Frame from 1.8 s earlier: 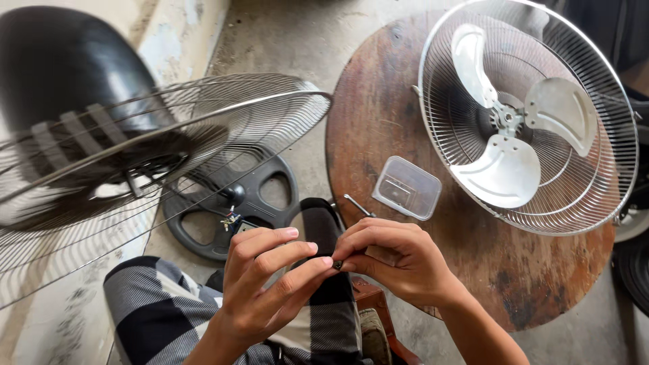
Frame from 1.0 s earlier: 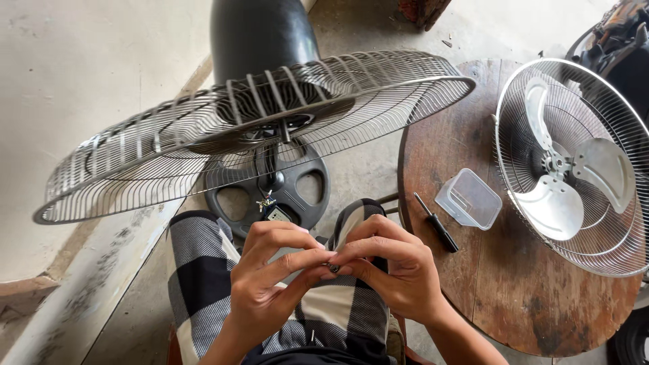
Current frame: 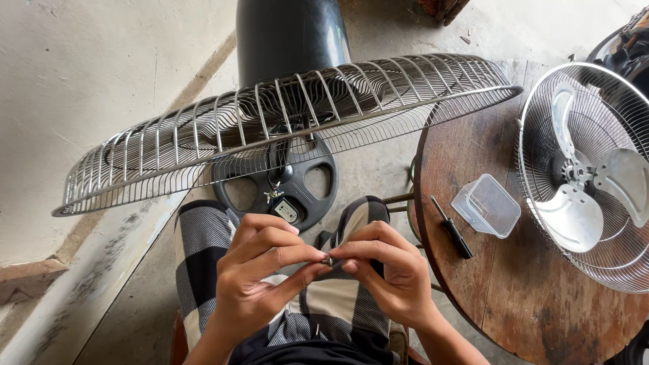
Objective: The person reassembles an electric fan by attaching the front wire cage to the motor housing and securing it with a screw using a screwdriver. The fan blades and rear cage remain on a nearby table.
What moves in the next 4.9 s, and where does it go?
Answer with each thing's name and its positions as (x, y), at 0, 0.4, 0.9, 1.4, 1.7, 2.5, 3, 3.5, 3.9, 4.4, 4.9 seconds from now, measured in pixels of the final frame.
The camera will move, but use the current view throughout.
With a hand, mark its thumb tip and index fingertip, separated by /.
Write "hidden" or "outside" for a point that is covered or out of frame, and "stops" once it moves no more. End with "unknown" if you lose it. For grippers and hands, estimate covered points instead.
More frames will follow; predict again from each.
small dark screw: (329, 262) (326, 246) (327, 231) (340, 173) (321, 135) (324, 120) hidden hidden hidden hidden hidden
grey wire fan cage with open hub: (287, 132) (287, 132) (287, 132) (287, 132) (290, 121) (290, 115) (290, 98) (289, 92) (290, 88) (296, 78) (293, 74)
left hand: (325, 271)/(318, 255) (319, 254)/(315, 241) (320, 241)/(319, 225) (308, 177)/(302, 161) (289, 142)/(304, 124) (292, 120)/(301, 97) (289, 118)/(286, 84) (289, 119)/(280, 79) (294, 115)/(280, 74) (286, 102)/(279, 58) (287, 102)/(275, 54)
right hand: (343, 266)/(337, 252) (333, 255)/(329, 239) (332, 242)/(332, 227) (342, 183)/(345, 167) (326, 146)/(332, 132) (325, 126)/(334, 116) (320, 125)/(329, 115) (321, 123)/(327, 115) (326, 118)/(338, 116) (328, 106)/(344, 108) (327, 99)/(342, 101)

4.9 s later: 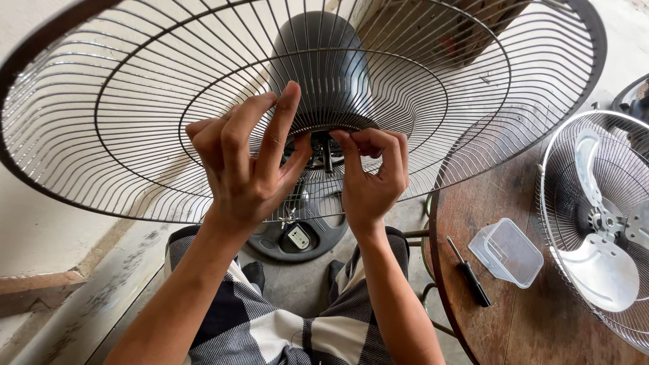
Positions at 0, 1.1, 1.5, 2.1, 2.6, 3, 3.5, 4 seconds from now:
grey wire fan cage with open hub: (306, 109) (308, 114) (312, 113) (309, 102) (314, 106) (316, 107) (313, 94) (312, 95)
left hand: (299, 135)/(290, 96) (308, 142)/(293, 102) (302, 140)/(320, 112) (308, 136)/(312, 95) (312, 142)/(315, 99) (310, 143)/(317, 99) (323, 129)/(322, 86) (317, 135)/(326, 82)
right hand: (339, 133)/(354, 136) (337, 133)/(348, 129) (337, 135)/(345, 131) (335, 135)/(340, 128) (337, 136)/(342, 130) (340, 135)/(347, 129) (338, 131)/(348, 123) (343, 129)/(352, 122)

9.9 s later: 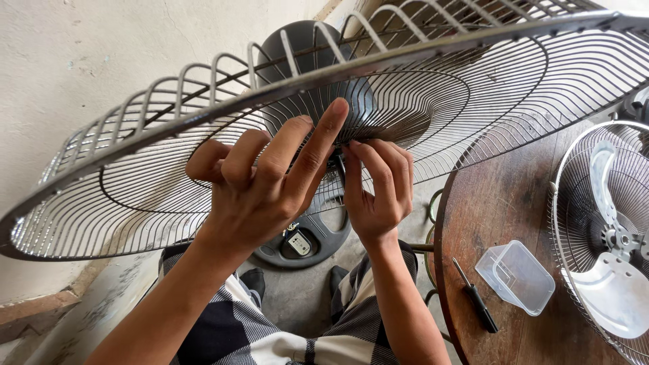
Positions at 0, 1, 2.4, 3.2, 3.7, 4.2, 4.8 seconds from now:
left hand: (325, 145)/(338, 114) (313, 153)/(333, 121) (320, 155)/(332, 116) (317, 155)/(323, 116) (319, 156)/(325, 121) stops

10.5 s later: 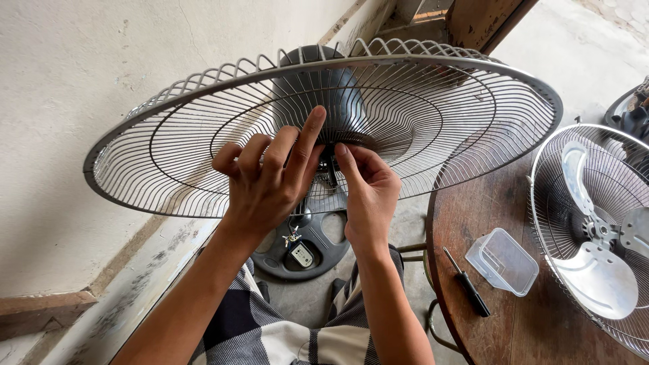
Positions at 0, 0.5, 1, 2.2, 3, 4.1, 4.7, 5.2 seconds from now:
grey wire fan cage with open hub: (322, 132) (325, 131) (325, 133) (314, 138) (289, 147) stops
black-handled screwdriver: (467, 282) (467, 282) (467, 282) (467, 282) (467, 282) (467, 282) (457, 273) (456, 277)
left hand: (314, 150)/(315, 118) (314, 151)/(317, 118) (314, 152)/(317, 121) (323, 160)/(317, 129) (350, 209)/(341, 191) (447, 287)/(447, 267) (442, 290)/(449, 264) (441, 295)/(448, 270)
right hand: (342, 152)/(341, 146) (344, 149)/(339, 145) (343, 150)/(332, 151) (344, 157)/(335, 153) (373, 201)/(371, 191) (465, 299)/(472, 291) (455, 295)/(467, 280) (455, 297)/(464, 283)

